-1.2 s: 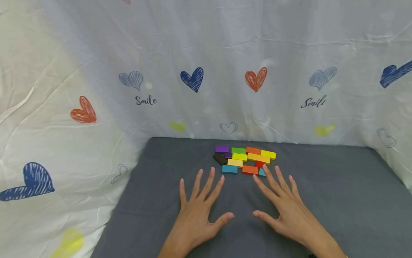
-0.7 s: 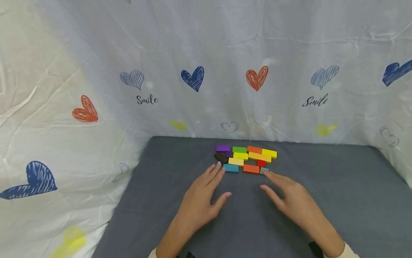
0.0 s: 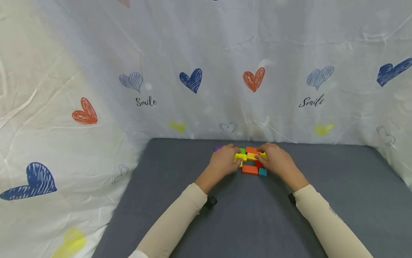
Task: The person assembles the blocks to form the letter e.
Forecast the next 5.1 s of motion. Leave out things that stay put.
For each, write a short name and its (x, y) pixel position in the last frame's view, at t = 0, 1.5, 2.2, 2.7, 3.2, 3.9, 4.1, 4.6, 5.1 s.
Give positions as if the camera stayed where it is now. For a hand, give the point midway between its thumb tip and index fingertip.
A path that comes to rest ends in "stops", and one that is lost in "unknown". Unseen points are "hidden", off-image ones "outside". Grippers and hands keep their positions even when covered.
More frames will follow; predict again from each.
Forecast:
yellow block: (240, 156) (232, 175) (228, 211) (234, 212) (236, 212) (237, 212) (237, 212) (233, 208) (233, 208)
long golden-yellow block: (257, 157) (261, 177) (262, 209) (258, 214) stops
left hand: (240, 157) (235, 179) (233, 216) (238, 217) (241, 216) (243, 214) (243, 214) (246, 224) (252, 232)
right hand: (256, 156) (258, 179) (256, 213) (252, 219) (249, 218) stops

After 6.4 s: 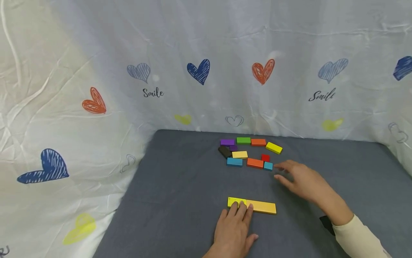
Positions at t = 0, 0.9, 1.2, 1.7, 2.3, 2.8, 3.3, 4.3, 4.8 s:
yellow block: (274, 148) (274, 147) (274, 147) (278, 154) (282, 176) (277, 184) (274, 188) (271, 192) (272, 192)
right hand: (273, 174) (275, 149) (275, 151) (279, 158) (282, 181) (278, 191) (275, 193) (272, 198) (272, 198)

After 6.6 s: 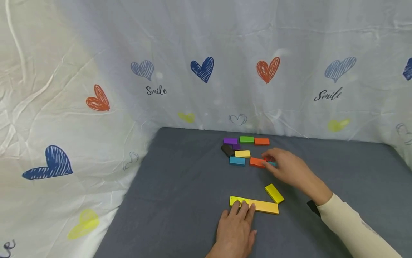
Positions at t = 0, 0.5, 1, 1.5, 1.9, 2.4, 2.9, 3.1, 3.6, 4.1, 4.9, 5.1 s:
blue rectangular block: (238, 161) (238, 161) (238, 161) (237, 160) (238, 161) (242, 165) (248, 172) (251, 174) (253, 180) stops
right hand: (262, 162) (247, 159) (240, 162) (238, 163) (239, 164) (244, 168) (250, 176) (252, 178) (255, 184) stops

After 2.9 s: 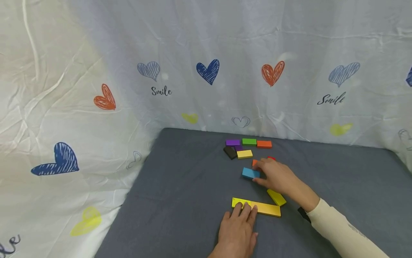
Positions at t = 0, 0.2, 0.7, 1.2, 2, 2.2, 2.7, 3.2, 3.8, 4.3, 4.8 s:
blue rectangular block: (251, 173) (253, 176) (256, 182) stops
right hand: (253, 177) (255, 180) (257, 186) (259, 187) (260, 187) (260, 187) (261, 187) (261, 187) (261, 185) (262, 166) (262, 167)

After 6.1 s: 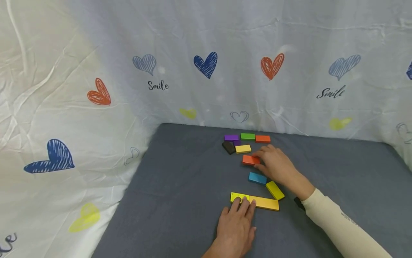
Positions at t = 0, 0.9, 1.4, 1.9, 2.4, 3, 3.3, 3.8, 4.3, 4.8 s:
orange block: (251, 161) (241, 168) (239, 174) stops
right hand: (253, 162) (243, 171) (241, 176) (241, 177) (242, 178) (242, 179) (242, 179) (244, 170) (251, 157) (260, 143)

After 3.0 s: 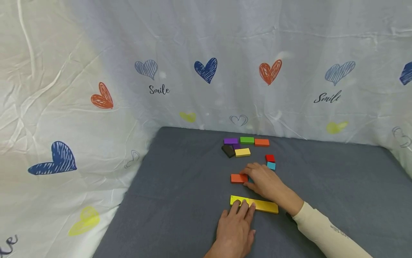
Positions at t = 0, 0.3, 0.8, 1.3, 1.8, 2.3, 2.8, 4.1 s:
orange block: (262, 143) (262, 143) (262, 143) (262, 143) (262, 143) (260, 142) (262, 142) (245, 156)
right hand: (241, 181) (241, 182) (243, 173) (251, 160) (259, 146) (261, 142) (263, 143) (248, 157)

